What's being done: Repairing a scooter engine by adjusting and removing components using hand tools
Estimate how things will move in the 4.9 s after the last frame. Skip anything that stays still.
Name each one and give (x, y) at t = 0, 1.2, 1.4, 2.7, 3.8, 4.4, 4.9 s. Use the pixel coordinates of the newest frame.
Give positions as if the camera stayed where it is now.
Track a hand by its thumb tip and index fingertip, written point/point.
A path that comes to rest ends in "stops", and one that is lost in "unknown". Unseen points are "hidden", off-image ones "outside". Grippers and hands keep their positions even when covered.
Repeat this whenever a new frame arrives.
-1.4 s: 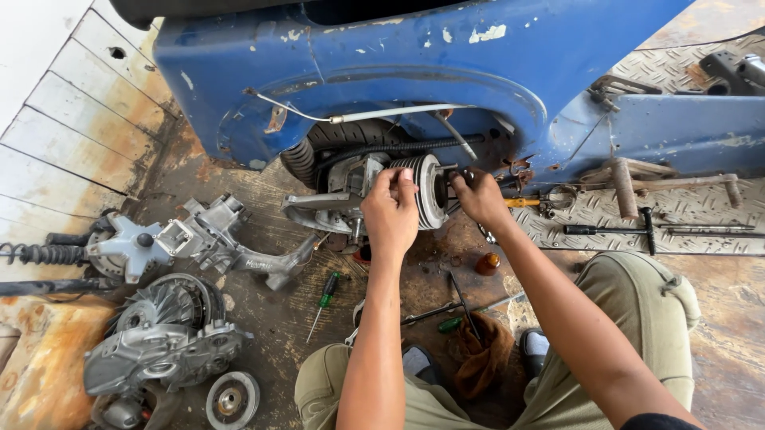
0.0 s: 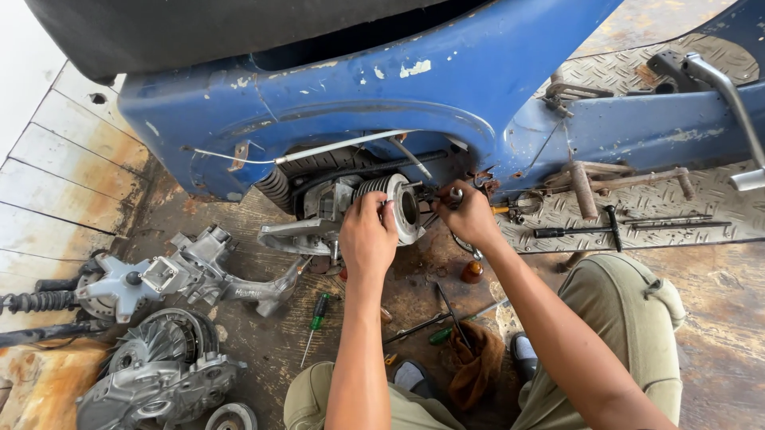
silver combination wrench: (465, 233) (432, 195) (438, 196) (451, 199) (454, 201) (449, 200) (444, 200)

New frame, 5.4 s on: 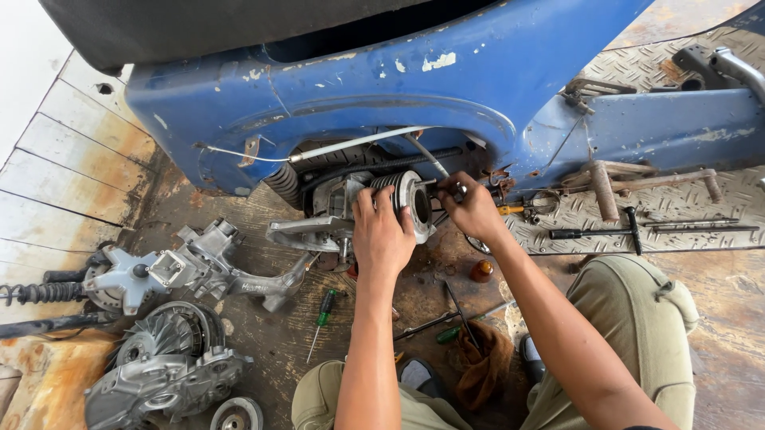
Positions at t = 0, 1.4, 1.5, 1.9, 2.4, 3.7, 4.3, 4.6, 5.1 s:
silver combination wrench: (460, 191) (461, 191) (462, 189) (461, 191) (462, 191) (472, 241) (443, 215) (439, 205) (443, 226)
left hand: (405, 211)/(391, 192) (405, 213)/(390, 190) (404, 212)/(390, 189) (406, 213)/(390, 191) (405, 213)/(390, 191) (437, 217)/(435, 200) (395, 195)/(393, 189) (394, 202)/(391, 198) (395, 203)/(391, 199)
right hand: (439, 198)/(439, 187) (441, 198)/(441, 188) (442, 195)/(442, 188) (441, 198)/(442, 189) (444, 197)/(444, 186) (436, 201)/(434, 212) (436, 227)/(443, 241) (436, 222)/(440, 221) (436, 218)/(434, 217)

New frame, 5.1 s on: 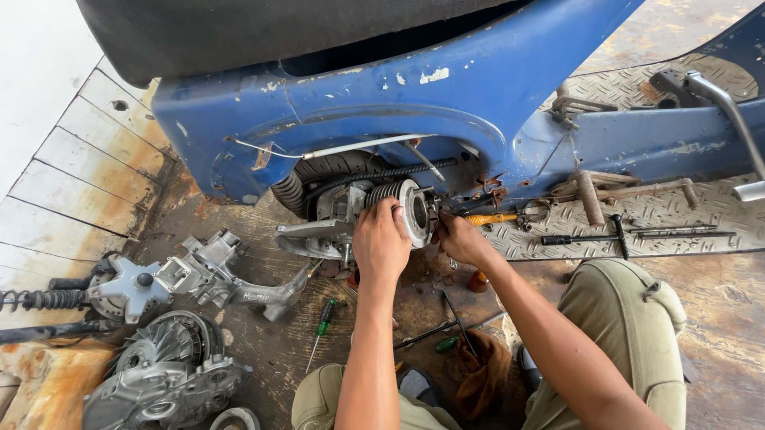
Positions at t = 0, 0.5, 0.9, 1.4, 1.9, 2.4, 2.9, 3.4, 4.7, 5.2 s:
silver combination wrench: (445, 236) (438, 219) (440, 248) (447, 249) (439, 219) (435, 257) (446, 228) (444, 234) (441, 217) (440, 220)
right hand: (438, 229)/(435, 228) (440, 230)/(437, 229) (440, 222)/(435, 226) (436, 230)/(439, 232) (441, 227)/(438, 222) (426, 232)/(430, 233) (443, 228)/(442, 219) (437, 208)/(434, 216) (439, 221)/(443, 216) (439, 217)/(441, 210)

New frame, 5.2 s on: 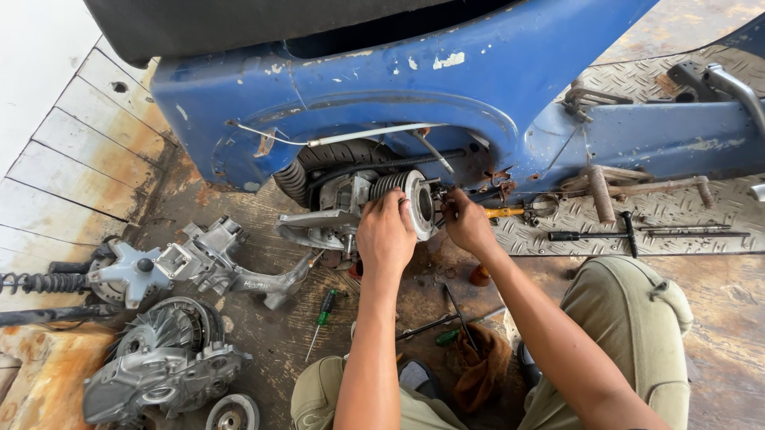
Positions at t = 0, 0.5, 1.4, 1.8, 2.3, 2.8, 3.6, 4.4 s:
silver combination wrench: (443, 213) (437, 217) (441, 213) (439, 213) (439, 215) (440, 249) (472, 187) (459, 190)
left hand: (406, 205)/(402, 200) (406, 204)/(402, 199) (406, 205)/(402, 199) (406, 205)/(402, 199) (404, 205)/(401, 199) (410, 199)/(405, 194) (420, 197)/(415, 187) (411, 206)/(402, 188)
right hand: (444, 209)/(445, 202) (438, 196)/(439, 202) (446, 220)/(446, 213) (442, 216)/(440, 208) (438, 217)/(440, 210) (433, 219)/(432, 223) (453, 204)/(455, 195) (448, 192)/(455, 200)

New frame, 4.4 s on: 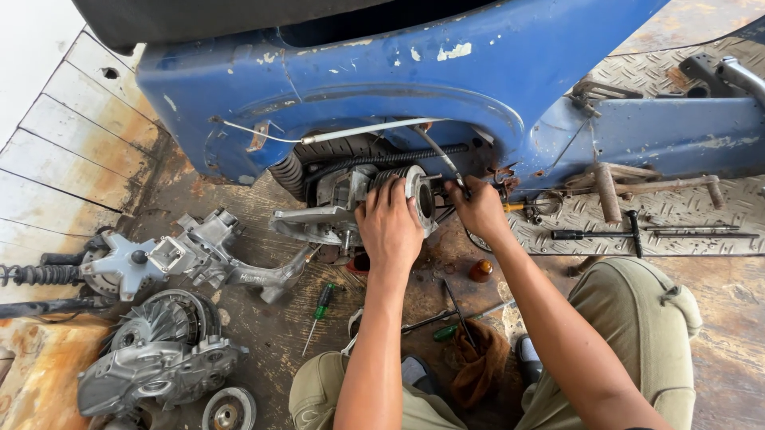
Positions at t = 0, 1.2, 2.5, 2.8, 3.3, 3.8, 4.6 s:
silver combination wrench: (461, 186) (462, 187) (562, 188) (522, 196) (429, 263) (390, 267) (412, 244)
long black T-handle socket wrench: (430, 319) (430, 319) (430, 319) (430, 319) (430, 319) (406, 313) (566, 348)
left hand: (412, 202)/(403, 183) (409, 201)/(404, 183) (558, 210)/(562, 192) (517, 218)/(522, 199) (415, 275)/(419, 269) (376, 288)/(380, 280) (402, 261)/(406, 254)
right hand: (450, 188)/(456, 196) (446, 191)/(449, 190) (600, 210)/(582, 205) (653, 234)/(651, 229) (464, 294)/(469, 300) (425, 312)/(426, 309) (649, 292)/(544, 287)

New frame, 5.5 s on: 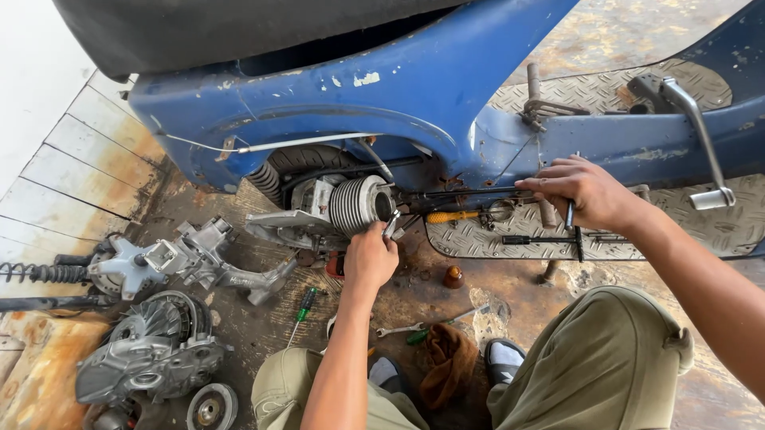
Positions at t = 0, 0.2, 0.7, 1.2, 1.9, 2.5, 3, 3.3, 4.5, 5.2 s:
silver combination wrench: (391, 226) (390, 226) (394, 215) (392, 209) (399, 204) (396, 209) (396, 212) (398, 213) (399, 213) (405, 214)
long black T-handle socket wrench: (476, 191) (471, 190) (478, 186) (474, 178) (491, 177) (489, 183) (468, 180) (459, 182) (455, 189) (463, 189)
left hand: (385, 243)/(382, 228) (387, 245)/(380, 227) (388, 230)/(383, 227) (395, 225)/(389, 222) (405, 226)/(399, 219) (404, 226)/(399, 221) (413, 222)/(408, 236) (415, 223)/(410, 237) (404, 223)/(405, 237) (417, 236)/(416, 244)
right hand: (542, 199)/(520, 186) (548, 207)/(519, 187) (534, 195)/(518, 177) (533, 181)/(528, 180) (575, 157)/(572, 146) (536, 177)/(529, 165) (547, 144)/(534, 171) (557, 141)/(538, 171) (530, 168)/(534, 181) (553, 139)/(555, 162)

